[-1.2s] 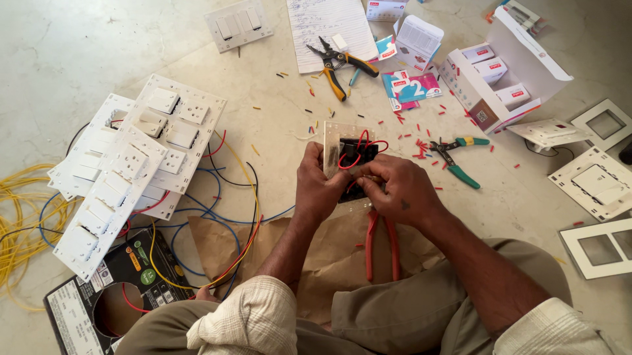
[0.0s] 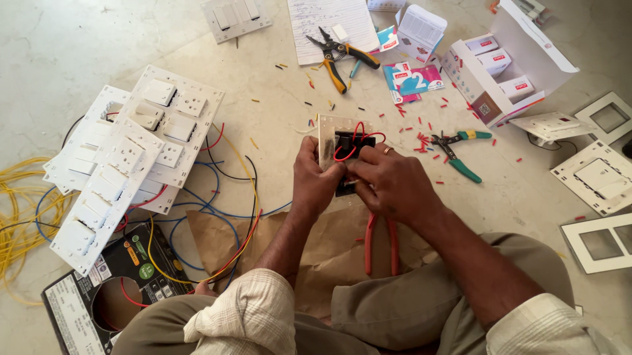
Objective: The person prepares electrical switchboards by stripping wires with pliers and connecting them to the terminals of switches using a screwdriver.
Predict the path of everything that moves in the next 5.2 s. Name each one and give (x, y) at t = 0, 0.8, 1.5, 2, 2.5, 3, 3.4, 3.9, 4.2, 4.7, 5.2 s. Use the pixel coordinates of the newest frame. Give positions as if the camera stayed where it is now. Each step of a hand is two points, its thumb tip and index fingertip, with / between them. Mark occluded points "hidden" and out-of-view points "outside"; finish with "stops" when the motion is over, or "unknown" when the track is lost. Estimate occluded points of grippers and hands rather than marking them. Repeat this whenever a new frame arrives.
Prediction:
left hand: (342, 162)/(330, 150) (341, 159)/(331, 149) (334, 160)/(324, 149) stops
right hand: (359, 185)/(350, 170) (356, 188)/(353, 182) (345, 187)/(345, 177) (353, 182)/(342, 180) (351, 180)/(341, 177) (375, 198)/(367, 189) (363, 193)/(365, 184) (366, 187)/(369, 182) (361, 190)/(367, 184) (367, 193)/(369, 186) (363, 194)/(363, 185)

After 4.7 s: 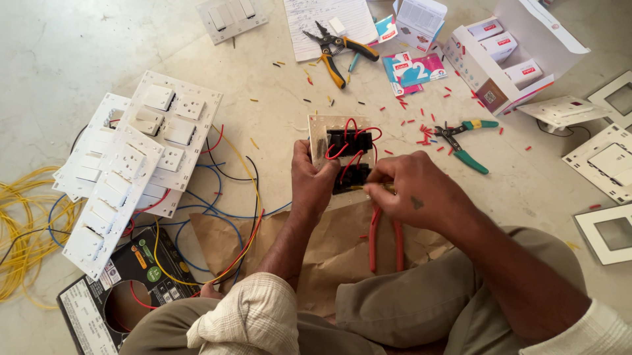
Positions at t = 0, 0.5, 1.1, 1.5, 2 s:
white switchboard with black modules and red wires: (342, 160) (342, 159) (333, 172) stops
small yellow screwdriver: (376, 186) (377, 187) (383, 178) (378, 181) (362, 184)
left hand: (335, 159)/(323, 147) (335, 160)/(324, 147) (321, 176)/(309, 187) (325, 193)/(317, 193) (319, 177)/(314, 176)
right hand: (371, 191)/(374, 184) (367, 193)/(367, 183) (380, 192)/(383, 177) (376, 195)/(374, 182) (365, 199)/(359, 179)

